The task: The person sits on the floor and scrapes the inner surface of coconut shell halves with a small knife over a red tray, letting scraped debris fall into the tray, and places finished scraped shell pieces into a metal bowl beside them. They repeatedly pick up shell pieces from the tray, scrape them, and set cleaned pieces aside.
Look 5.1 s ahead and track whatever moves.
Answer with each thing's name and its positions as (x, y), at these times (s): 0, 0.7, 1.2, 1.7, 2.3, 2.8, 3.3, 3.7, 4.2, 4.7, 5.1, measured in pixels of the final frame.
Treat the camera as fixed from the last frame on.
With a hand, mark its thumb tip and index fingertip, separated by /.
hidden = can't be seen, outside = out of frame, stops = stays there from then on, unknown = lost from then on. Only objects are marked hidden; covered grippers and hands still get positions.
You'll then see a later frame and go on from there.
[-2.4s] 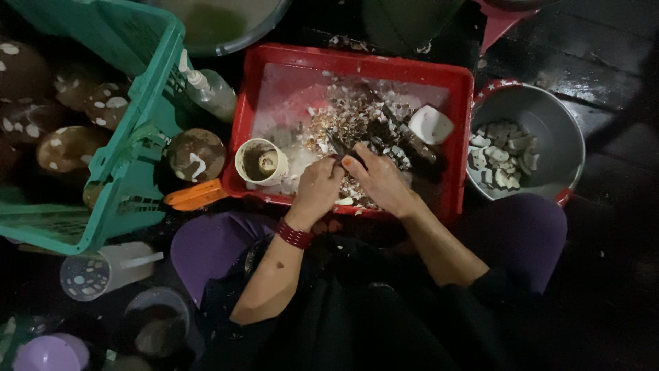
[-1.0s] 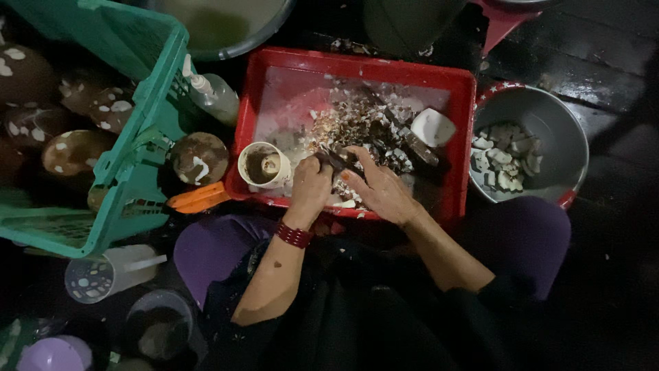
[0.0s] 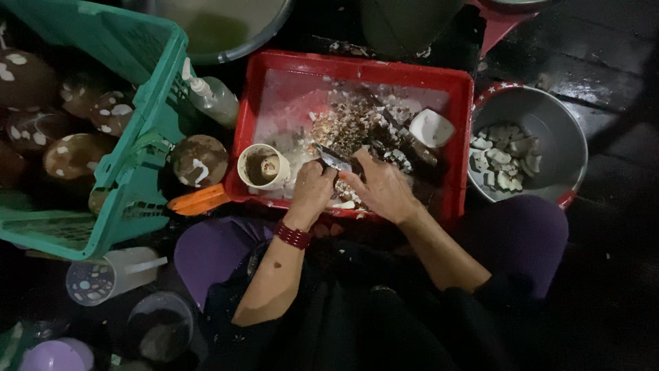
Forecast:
small dark-bladed knife: (339, 163) (346, 155) (351, 156) (357, 145) (351, 153) (346, 160) (339, 169) (335, 166) stops
small white coconut piece with brown skin: (323, 165) (336, 168) (339, 163) (349, 159) (331, 162) (327, 161) (318, 161) (316, 161) (311, 161) (311, 164) (322, 167)
left hand: (332, 180)/(333, 173) (343, 169)/(351, 172) (343, 165)/(349, 171) (350, 157)/(353, 157) (327, 137)/(329, 139) (322, 141)/(335, 142) (324, 144)/(332, 147) (320, 154)/(329, 157) (324, 157)/(329, 160) (326, 156)/(333, 162) (334, 172)/(332, 176)
right hand: (344, 173)/(356, 156) (350, 165)/(360, 165) (353, 167)/(365, 158) (359, 156)/(374, 163) (376, 132)/(372, 149) (347, 169)/(347, 135) (338, 181)/(339, 136) (337, 179)/(340, 143) (335, 178)/(337, 141) (337, 178)/(343, 151) (342, 171)/(339, 159)

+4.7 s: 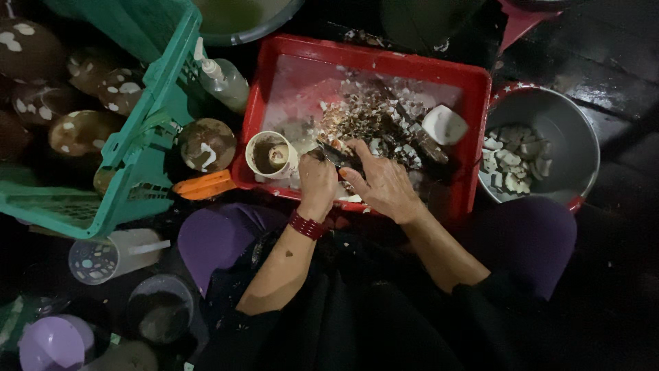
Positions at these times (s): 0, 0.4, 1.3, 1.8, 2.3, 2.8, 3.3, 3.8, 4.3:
small dark-bladed knife: (341, 158) (344, 155) (344, 156) (344, 151) (374, 171) (397, 189) (397, 189) (397, 189) hidden
small white coconut piece with brown skin: (318, 155) (329, 159) (330, 160) (334, 159) (331, 143) hidden hidden hidden hidden
left hand: (335, 147)/(341, 154) (341, 164)/(338, 169) (341, 162)/(344, 141) (346, 165)/(348, 156) (330, 151)/(326, 132) (324, 147)/(310, 125) (322, 149)/(311, 132) stops
right hand: (345, 171)/(353, 144) (350, 163)/(347, 152) (350, 166)/(357, 150) (354, 163)/(361, 159) (383, 159)/(379, 149) (449, 130)/(442, 119) (428, 150)/(435, 116) (458, 119)/(469, 93) (358, 161)/(360, 111)

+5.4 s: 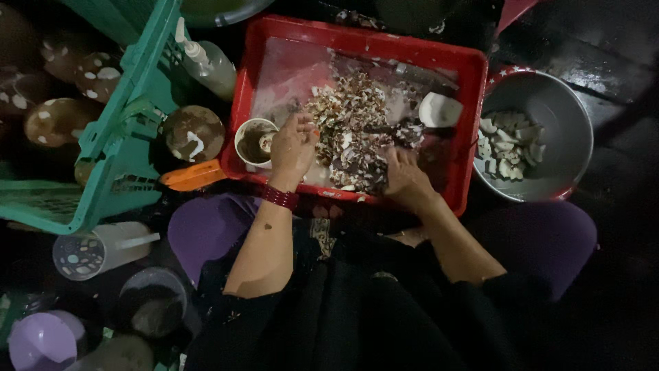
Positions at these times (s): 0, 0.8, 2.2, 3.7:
small dark-bladed knife: (379, 177) (398, 132) (396, 113) (357, 140)
left hand: (316, 131)/(310, 116) (309, 128)/(302, 113) (352, 160)/(355, 152) (342, 143)/(347, 126)
right hand: (387, 175)/(383, 141) (399, 141)/(401, 137) (402, 126)/(408, 105) (350, 157)/(353, 114)

